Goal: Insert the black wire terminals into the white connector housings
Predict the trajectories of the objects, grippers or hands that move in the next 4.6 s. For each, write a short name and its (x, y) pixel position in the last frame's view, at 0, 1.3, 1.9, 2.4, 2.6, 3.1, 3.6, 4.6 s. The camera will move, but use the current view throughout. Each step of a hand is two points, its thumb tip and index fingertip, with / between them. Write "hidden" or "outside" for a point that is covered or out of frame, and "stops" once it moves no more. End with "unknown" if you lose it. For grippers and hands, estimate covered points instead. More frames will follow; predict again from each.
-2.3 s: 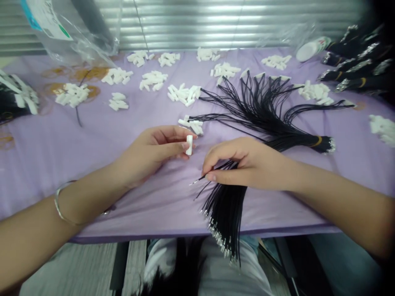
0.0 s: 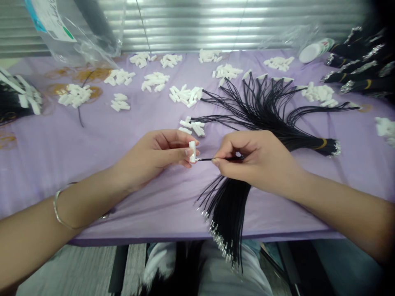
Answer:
right hand: (219, 165)/(222, 168) (217, 165)/(217, 168) (216, 161)/(215, 165) (216, 157)/(212, 161) (216, 158)/(214, 162) (214, 158)/(210, 162) (211, 161)/(207, 165) (210, 167)/(203, 158)

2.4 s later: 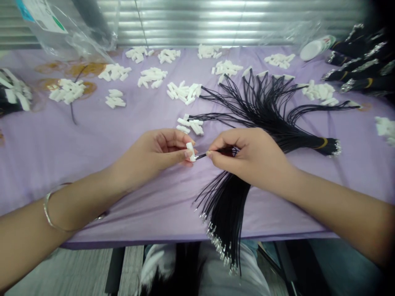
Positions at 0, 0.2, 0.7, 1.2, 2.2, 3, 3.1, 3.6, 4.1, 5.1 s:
black wire with metal terminal: (202, 155) (204, 156) (201, 156) (199, 159) (206, 157) (199, 158) (202, 160) (208, 158) (210, 166) (206, 167)
black wire with metal terminal: hidden hidden hidden hidden hidden (209, 185) (207, 170) (210, 144) (208, 149) (207, 153)
right hand: (215, 156)/(211, 160) (215, 157)/(212, 161) (212, 158)/(209, 162) (209, 161)/(205, 165) (208, 167)/(201, 158) (216, 183)/(212, 184) (214, 172)/(211, 174) (214, 147)/(224, 153) (213, 152)/(223, 155) (215, 160)/(220, 163)

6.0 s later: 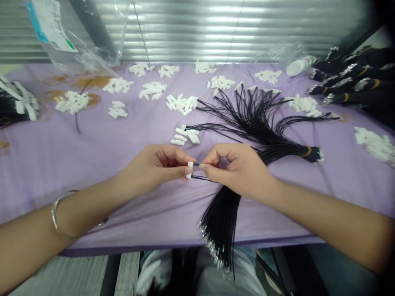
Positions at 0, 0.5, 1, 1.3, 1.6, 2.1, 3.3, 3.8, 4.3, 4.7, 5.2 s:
white connector housing: (189, 169) (188, 159) (188, 161) (190, 167) (189, 169) (189, 169) (183, 156) (182, 149) stops
black wire with metal terminal: (201, 178) (196, 166) (196, 167) (201, 173) (200, 174) (201, 174) hidden hidden hidden hidden hidden
black wire with metal terminal: (198, 164) (200, 153) (201, 153) (202, 155) (201, 157) (201, 157) hidden hidden hidden hidden hidden
black wire with metal terminal: hidden hidden (196, 177) (201, 160) (201, 162) (201, 162) hidden hidden hidden hidden hidden
left hand: (196, 171)/(196, 166) (191, 161)/(194, 155) (191, 162)/(194, 155) (192, 169)/(195, 161) (192, 169)/(195, 162) (193, 172)/(195, 165) (187, 153)/(192, 148) (188, 154)/(186, 144) (189, 151)/(189, 152) (189, 152)/(190, 153) (188, 152)/(190, 144)
right hand: (202, 170)/(207, 173) (210, 179)/(199, 178) (205, 180)/(206, 182) (210, 165)/(210, 169) (211, 166)/(213, 171) (210, 169)/(211, 170) (213, 195)/(208, 195) (216, 204)/(215, 207) (212, 202)/(218, 203) (213, 207)/(210, 208) (210, 193)/(210, 198)

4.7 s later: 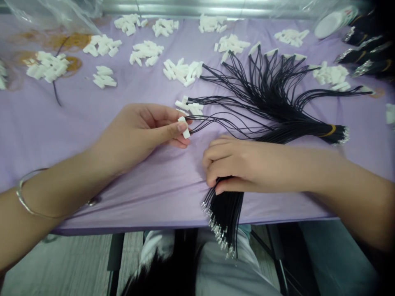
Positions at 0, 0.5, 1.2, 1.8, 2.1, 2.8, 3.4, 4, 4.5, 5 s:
white connector housing: (184, 127) (182, 125) (185, 131) (186, 133) (188, 138) (186, 136) (188, 142) (188, 142) (188, 133) (180, 119)
black wire with metal terminal: hidden (204, 182) (209, 137) (207, 144) (205, 144) (201, 144) (198, 147) (196, 148) (196, 141) hidden
left hand: (191, 126)/(192, 129) (190, 125)/(192, 118) (193, 130)/(196, 132) (194, 133)/(194, 132) (196, 137)/(195, 137) (194, 137)/(194, 136) (198, 142)/(196, 142) (197, 142)/(196, 140) (197, 133)/(195, 131) (188, 118)/(190, 119)
right hand: (217, 190)/(214, 190) (214, 175)/(214, 180) (220, 140)/(224, 146) (220, 147)/(220, 152) (217, 147)/(217, 152) (216, 146)/(212, 152) (208, 148)/(206, 154) (204, 151)/(205, 155) (203, 140)/(202, 145) (216, 199)/(216, 198)

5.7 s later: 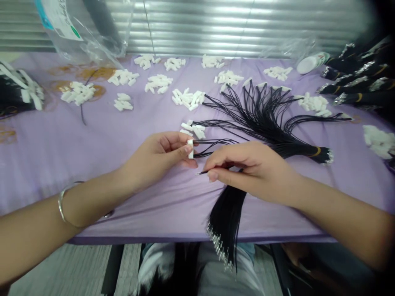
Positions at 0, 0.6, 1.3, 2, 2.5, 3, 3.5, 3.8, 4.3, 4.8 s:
white connector housing: (190, 149) (195, 157) (195, 159) (194, 159) (196, 161) (196, 162) (195, 164) (195, 162) (195, 157) (195, 159)
black wire with metal terminal: (206, 172) (206, 153) (206, 154) (203, 152) (205, 153) (208, 155) (203, 156) (202, 153) (206, 150) (205, 154)
left hand: (197, 148)/(198, 148) (203, 158)/(205, 157) (203, 160)/(206, 160) (201, 161)/(203, 161) (202, 162)/(204, 163) (204, 164)/(206, 164) (204, 164)/(205, 166) (201, 163)/(204, 163) (200, 157)/(197, 151) (199, 157)/(198, 152)
right hand: (211, 175)/(207, 176) (215, 158)/(215, 158) (216, 159)/(214, 161) (209, 155)/(209, 157) (211, 154)/(214, 161) (214, 161)/(219, 163) (210, 159)/(212, 163) (209, 156)/(210, 161) (216, 155)/(214, 158) (215, 158)/(214, 162)

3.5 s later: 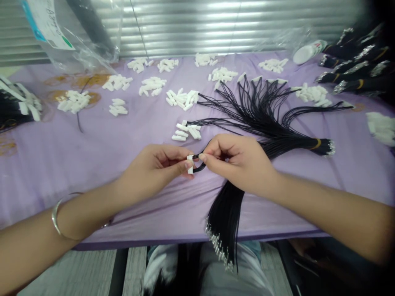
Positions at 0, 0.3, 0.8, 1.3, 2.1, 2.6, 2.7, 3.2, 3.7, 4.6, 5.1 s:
white connector housing: (190, 164) (190, 163) (189, 158) (190, 160) (191, 162) (188, 153) (188, 153) (188, 157) (189, 159) (190, 163) (179, 144)
black wire with metal terminal: hidden hidden hidden hidden hidden hidden hidden (205, 149) (202, 150) (198, 155) hidden
left hand: (198, 165)/(201, 166) (196, 163)/(200, 163) (194, 157)/(192, 151) (194, 158)/(192, 152) (199, 163)/(194, 157) (193, 154)/(189, 147) (192, 153)/(189, 146) (194, 156)/(191, 152) (194, 158)/(192, 154) (196, 161)/(192, 159) (185, 143)/(183, 140)
right hand: (204, 159)/(208, 163) (204, 156)/(205, 160) (211, 154)/(209, 157) (211, 157)/(210, 161) (206, 159)/(207, 162) (217, 209)/(225, 213) (217, 208)/(224, 212) (212, 153)/(215, 158) (214, 154)/(211, 157) (208, 159)/(206, 159) (216, 152)/(211, 152)

